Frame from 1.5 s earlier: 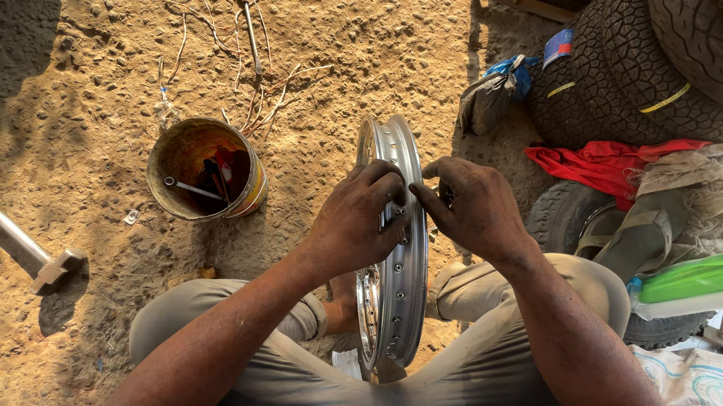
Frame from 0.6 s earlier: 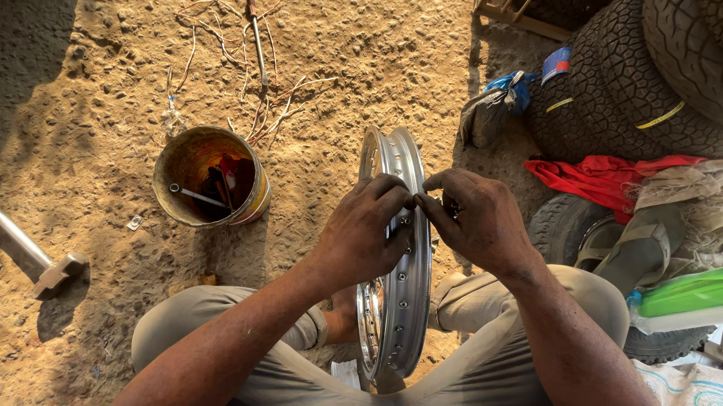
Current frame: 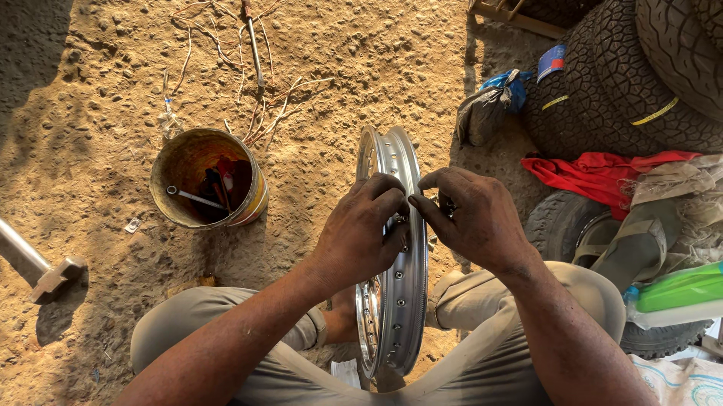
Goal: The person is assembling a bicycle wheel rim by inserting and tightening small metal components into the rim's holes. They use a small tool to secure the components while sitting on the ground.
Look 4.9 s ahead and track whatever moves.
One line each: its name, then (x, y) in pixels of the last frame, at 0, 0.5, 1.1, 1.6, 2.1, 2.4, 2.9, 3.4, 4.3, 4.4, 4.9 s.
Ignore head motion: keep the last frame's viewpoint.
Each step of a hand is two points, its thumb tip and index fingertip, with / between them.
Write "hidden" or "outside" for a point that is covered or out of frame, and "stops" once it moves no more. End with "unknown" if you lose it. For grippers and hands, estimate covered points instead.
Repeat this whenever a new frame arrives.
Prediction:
silver spoked wheel rim: (393, 254) (395, 250) (402, 225) (400, 232) (400, 234) (399, 234) (394, 239) (386, 244) (387, 245) (389, 249) (383, 242)
left hand: (406, 228)/(401, 209) (404, 199)/(400, 196) (411, 193)/(380, 144) (396, 165)/(400, 198) (394, 212)/(398, 199) (400, 198)/(401, 194) (389, 213)/(396, 207) (385, 215)/(396, 203) (422, 199)/(422, 207) (424, 200)/(417, 208) (420, 197)/(416, 197)
right hand: (415, 201)/(424, 189) (403, 212)/(405, 188) (473, 175)/(481, 170) (428, 199)/(443, 215) (414, 199)/(439, 209) (414, 198)/(437, 208) (398, 206)/(422, 202) (404, 195)/(425, 201) (390, 210)/(420, 219) (392, 211)/(422, 220) (405, 228)/(421, 210)

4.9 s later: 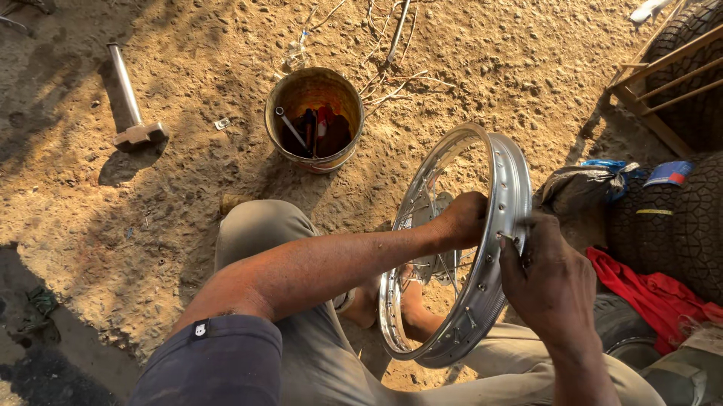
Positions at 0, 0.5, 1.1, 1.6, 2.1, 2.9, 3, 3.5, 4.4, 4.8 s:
silver spoked wheel rim: (455, 246) (459, 246) (460, 244) (461, 244) (460, 243) (334, 231) (328, 233) (301, 234) (426, 220) (481, 243)
left hand: (503, 227)/(496, 226) (495, 225)/(489, 227) (500, 227)/(493, 229) (497, 221)/(491, 230) (499, 224)/(492, 228) (292, 228)/(288, 228) (280, 231)/(277, 231) (269, 229)/(266, 229) (448, 207)/(447, 205) (486, 217)/(486, 216)
right hand: (503, 242)/(525, 234) (498, 237)/(526, 246) (497, 242)/(526, 249) (498, 234)/(524, 259) (494, 240)/(522, 258) (379, 232)/(385, 226) (366, 245)/(377, 232) (319, 218)/(321, 247) (577, 240)/(604, 243) (518, 274)/(517, 271)

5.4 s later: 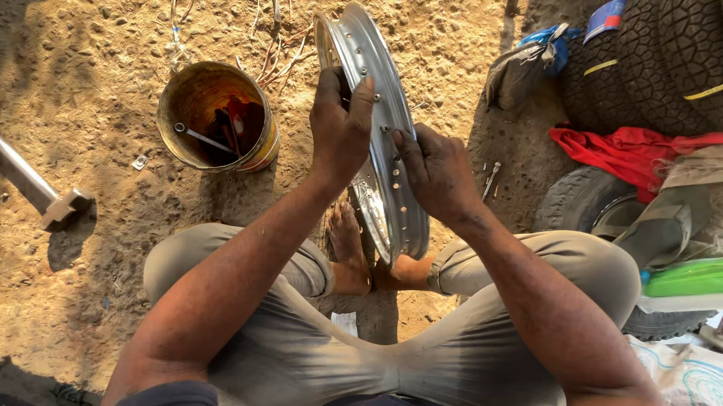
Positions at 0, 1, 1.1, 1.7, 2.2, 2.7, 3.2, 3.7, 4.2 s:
silver spoked wheel rim: (373, 138) (378, 180) (379, 176) (390, 196) (390, 198) (390, 194) (389, 194) (384, 191) (388, 183)
left hand: (367, 82)/(360, 88) (418, 180)/(427, 177) (423, 176)/(429, 167) (428, 191)/(429, 176) (425, 194)/(426, 185) (427, 192)/(426, 173) (420, 196)/(424, 189) (410, 198)/(410, 191) (407, 197)/(414, 188)
right hand: (397, 133)/(403, 155) (429, 115)/(441, 134) (433, 107)/(446, 132) (433, 124)/(449, 146) (426, 130)/(442, 151) (427, 125)/(441, 147) (424, 131)/(437, 153) (414, 195)/(417, 168) (433, 173)/(444, 160)

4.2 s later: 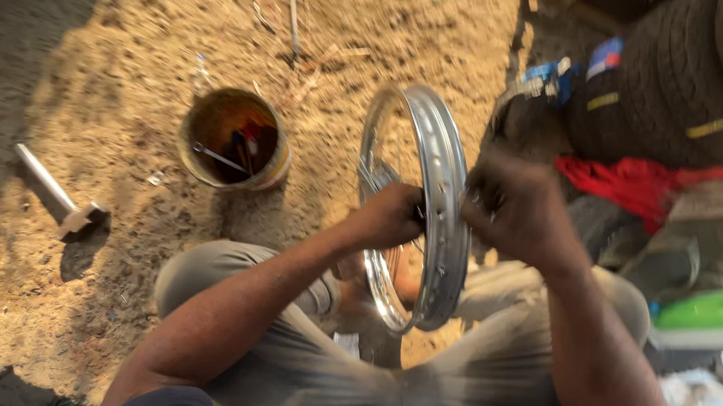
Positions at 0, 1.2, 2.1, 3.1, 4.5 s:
silver spoked wheel rim: (413, 209) (419, 187) (421, 192) (414, 202) (416, 204)
left hand: (431, 224)/(437, 216) (428, 219)/(439, 211) (424, 188)/(428, 184) (435, 197)/(439, 192) (436, 198)/(441, 188)
right hand: (462, 202)/(473, 191) (452, 235)/(451, 227) (438, 214)/(448, 222) (444, 179)/(467, 193) (442, 183)/(460, 178)

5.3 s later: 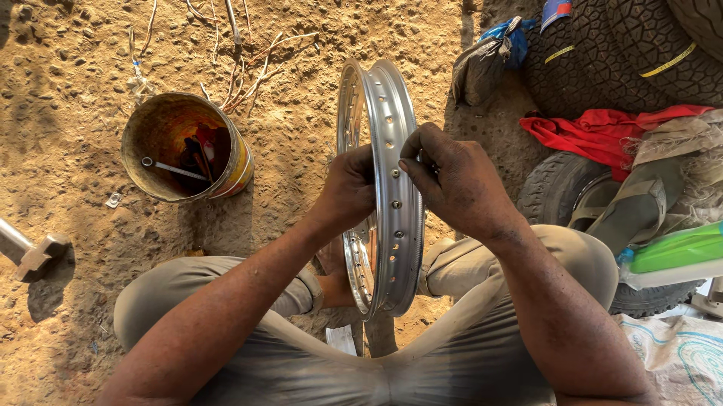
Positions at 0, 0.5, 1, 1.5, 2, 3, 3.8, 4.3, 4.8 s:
left hand: (401, 179)/(403, 170) (401, 182)/(408, 173) (398, 184)/(402, 181) (397, 182)/(396, 192) (391, 184)/(396, 191) (383, 174)/(387, 174) (394, 185)/(392, 184) (390, 197)/(386, 193) (390, 195)/(383, 187)
right hand: (402, 165)/(411, 158) (404, 164)/(412, 159) (400, 178)/(403, 161) (394, 182)/(401, 174) (390, 181)/(392, 166) (443, 164)/(454, 155) (387, 183)/(420, 181) (383, 179)/(412, 185) (383, 195)/(401, 177)

